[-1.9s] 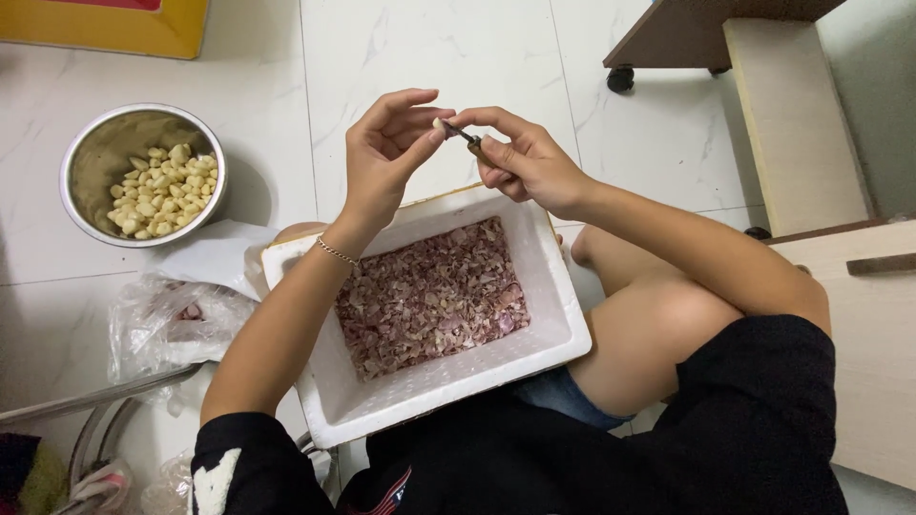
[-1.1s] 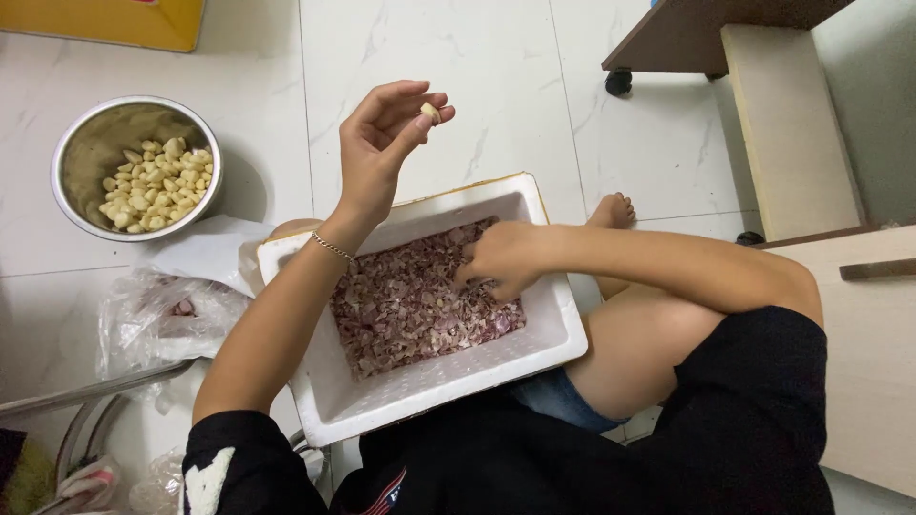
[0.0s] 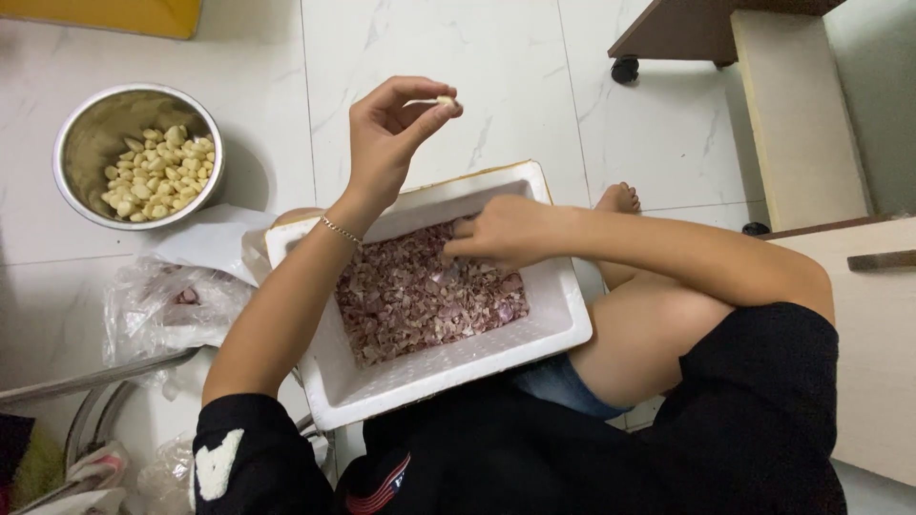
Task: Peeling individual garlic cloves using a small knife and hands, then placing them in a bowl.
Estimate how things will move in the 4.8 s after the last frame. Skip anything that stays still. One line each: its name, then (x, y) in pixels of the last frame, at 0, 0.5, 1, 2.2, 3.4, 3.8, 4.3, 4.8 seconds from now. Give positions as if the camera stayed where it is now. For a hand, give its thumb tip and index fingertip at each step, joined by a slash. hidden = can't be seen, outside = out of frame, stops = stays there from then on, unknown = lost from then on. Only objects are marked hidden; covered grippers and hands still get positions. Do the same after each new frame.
small wooden-handled knife: (451, 262) (504, 192) (505, 133) (503, 121) (500, 129) stops
pale garlic clove: (447, 102) (453, 105) (463, 115) stops
left hand: (452, 110)/(446, 95) (457, 115)/(455, 99) (468, 120)/(461, 106) stops
right hand: (478, 253)/(451, 251) (505, 204)/(476, 173) (516, 137)/(493, 100) (515, 121)/(484, 107) (510, 132)/(482, 115) stops

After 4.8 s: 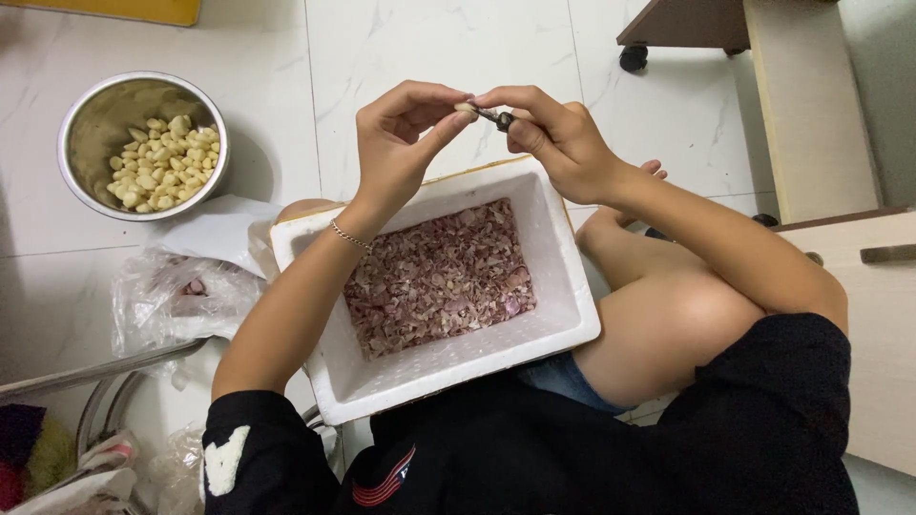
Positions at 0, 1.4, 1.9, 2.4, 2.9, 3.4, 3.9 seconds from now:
small wooden-handled knife: (504, 122) (497, 118) (497, 114) (498, 112) (501, 108) (500, 244) (477, 255)
right hand: (514, 122)/(485, 99) (504, 117)/(479, 102) (505, 114)/(479, 99) (508, 110)/(481, 98) (511, 110)/(482, 95) (503, 244)/(486, 245) (499, 236)/(488, 242)

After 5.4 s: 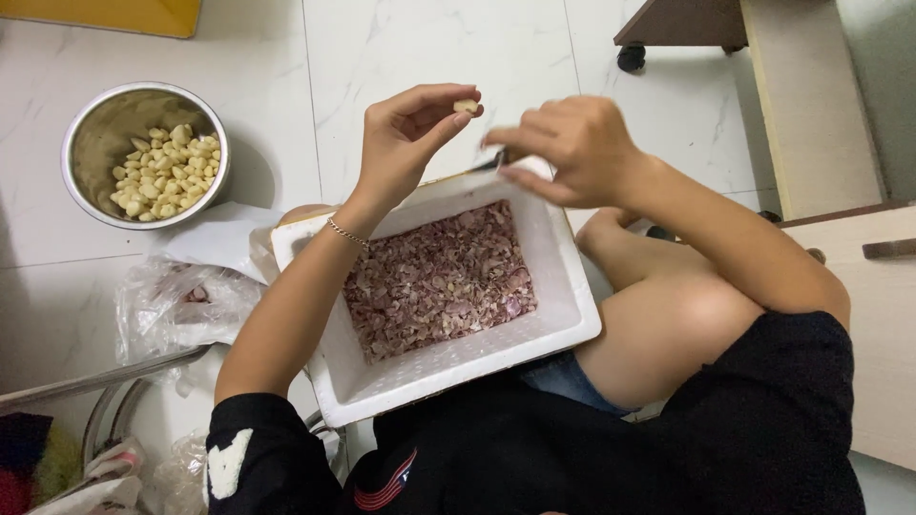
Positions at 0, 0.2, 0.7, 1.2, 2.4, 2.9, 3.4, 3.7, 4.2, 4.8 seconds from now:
small wooden-handled knife: (504, 157) (508, 130) (504, 132) (502, 134) (514, 116) (518, 238) (496, 236) (490, 233) (519, 134) (515, 136)
pale garlic clove: (467, 106) (472, 114) (471, 119) (471, 120) (476, 116) (470, 113) (473, 119) (471, 121) (473, 119) (478, 127)
left hand: (471, 118)/(473, 95) (475, 123)/(480, 103) (474, 124)/(481, 106) (473, 124)/(479, 108) (475, 123)/(485, 102) (472, 125)/(474, 103) (470, 121)/(481, 101) (469, 122)/(475, 105) (471, 120)/(479, 103) (476, 127)/(484, 115)
right hand: (498, 170)/(485, 145) (517, 129)/(492, 111) (518, 127)/(487, 118) (518, 128)/(486, 124) (527, 116)/(497, 105) (527, 255)/(496, 253) (497, 270)/(514, 229) (505, 228)/(513, 216) (513, 139)/(504, 119) (510, 140)/(503, 102)

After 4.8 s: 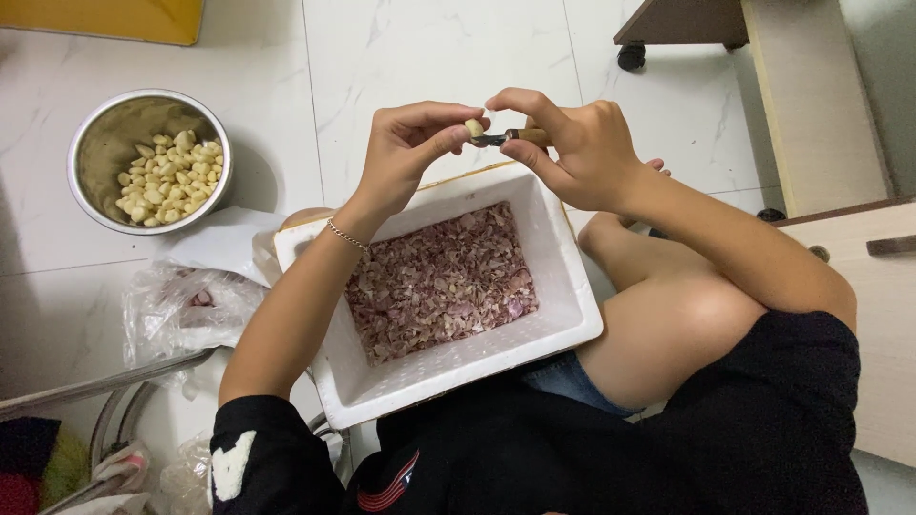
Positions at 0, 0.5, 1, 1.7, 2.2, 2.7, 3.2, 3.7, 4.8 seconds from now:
small wooden-handled knife: (511, 137) (509, 139) (497, 143) (518, 127) (506, 266) (486, 262) (466, 243) (459, 232) (468, 222)
pale garlic clove: (474, 129) (472, 136) (468, 139) (474, 137) (465, 121) (459, 122) (435, 123) (410, 120) hidden
left hand: (472, 129)/(480, 117) (469, 136)/(477, 125) (467, 137)/(476, 119) (469, 136)/(478, 126) (461, 123)/(465, 100) (456, 120)/(462, 100) (439, 127)/(442, 103) (403, 125)/(417, 108) (194, 274)/(209, 273)
right hand: (506, 142)/(499, 104) (503, 144)/(493, 114) (497, 144)/(475, 125) (549, 122)/(478, 129) (514, 282)/(492, 268) (504, 283)/(485, 250) (471, 236)/(456, 224) (458, 236)/(481, 219) (479, 220)/(473, 205)

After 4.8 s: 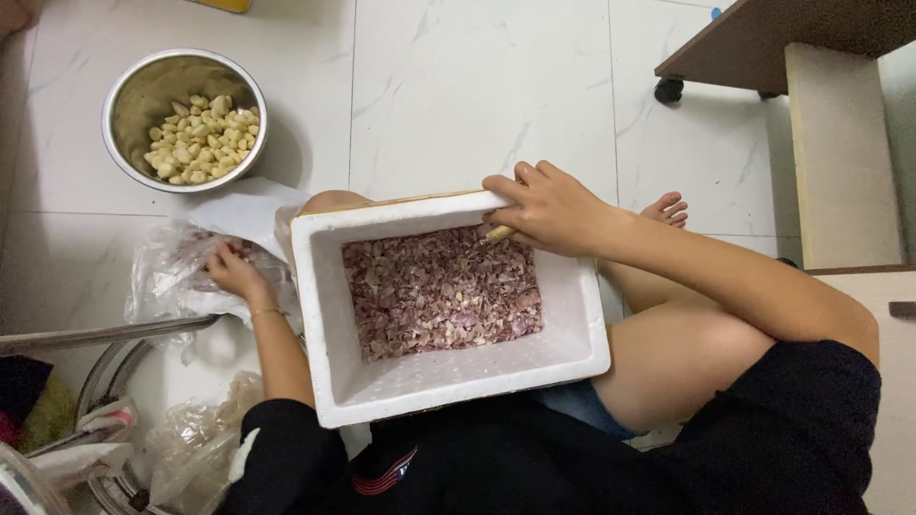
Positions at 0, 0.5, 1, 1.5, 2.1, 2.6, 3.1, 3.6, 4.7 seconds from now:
small wooden-handled knife: (497, 235) (496, 236) (496, 232) (485, 232) (489, 236) (500, 233) (526, 261) (553, 177) (550, 232)
purple unpeeled garlic clove: hidden hidden hidden hidden (206, 148) (557, 189) (524, 153) (532, 164) (548, 194)
left hand: (218, 241)/(232, 243) (233, 239)/(231, 236) (234, 244)/(216, 241) (238, 233)/(222, 228) (235, 187)/(226, 146) (562, 207)/(594, 182) (514, 144)/(534, 117) (520, 156)/(548, 130) (542, 203)/(555, 190)
right hand: (509, 235)/(504, 219) (514, 235)/(503, 216) (513, 235)/(500, 213) (500, 224)/(502, 213) (495, 235)/(493, 219) (480, 219)/(508, 219) (523, 243)/(512, 235) (543, 176)/(532, 152) (566, 223)/(551, 222)

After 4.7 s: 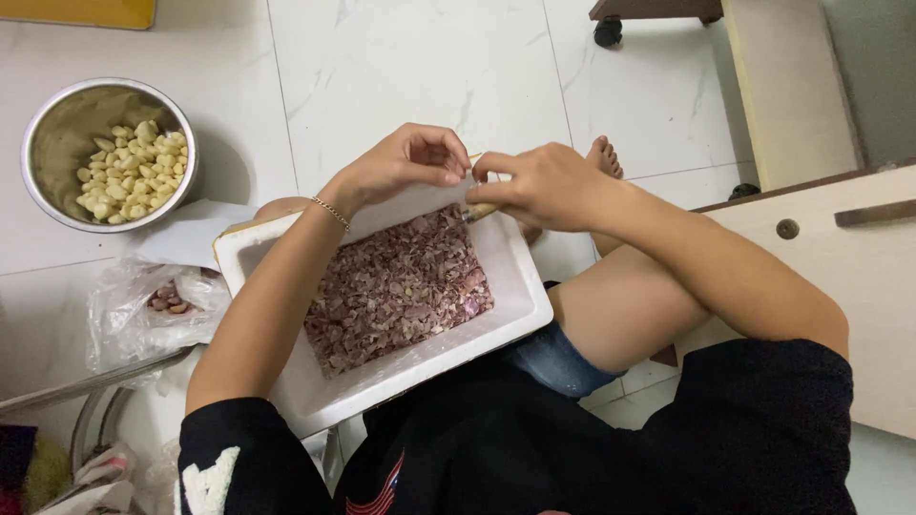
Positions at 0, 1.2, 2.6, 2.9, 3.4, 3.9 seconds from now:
small wooden-handled knife: (477, 212) (491, 214) (452, 264) (438, 269) (431, 262) (433, 263)
left hand: (462, 184)/(473, 168) (468, 192)/(472, 183) (457, 195)/(482, 188) (457, 189)/(485, 180) stops
right hand: (491, 200)/(475, 202) (513, 218)/(479, 217) (463, 267)/(451, 271) (462, 270)/(440, 273) (442, 273)/(431, 258) (437, 269)/(442, 266)

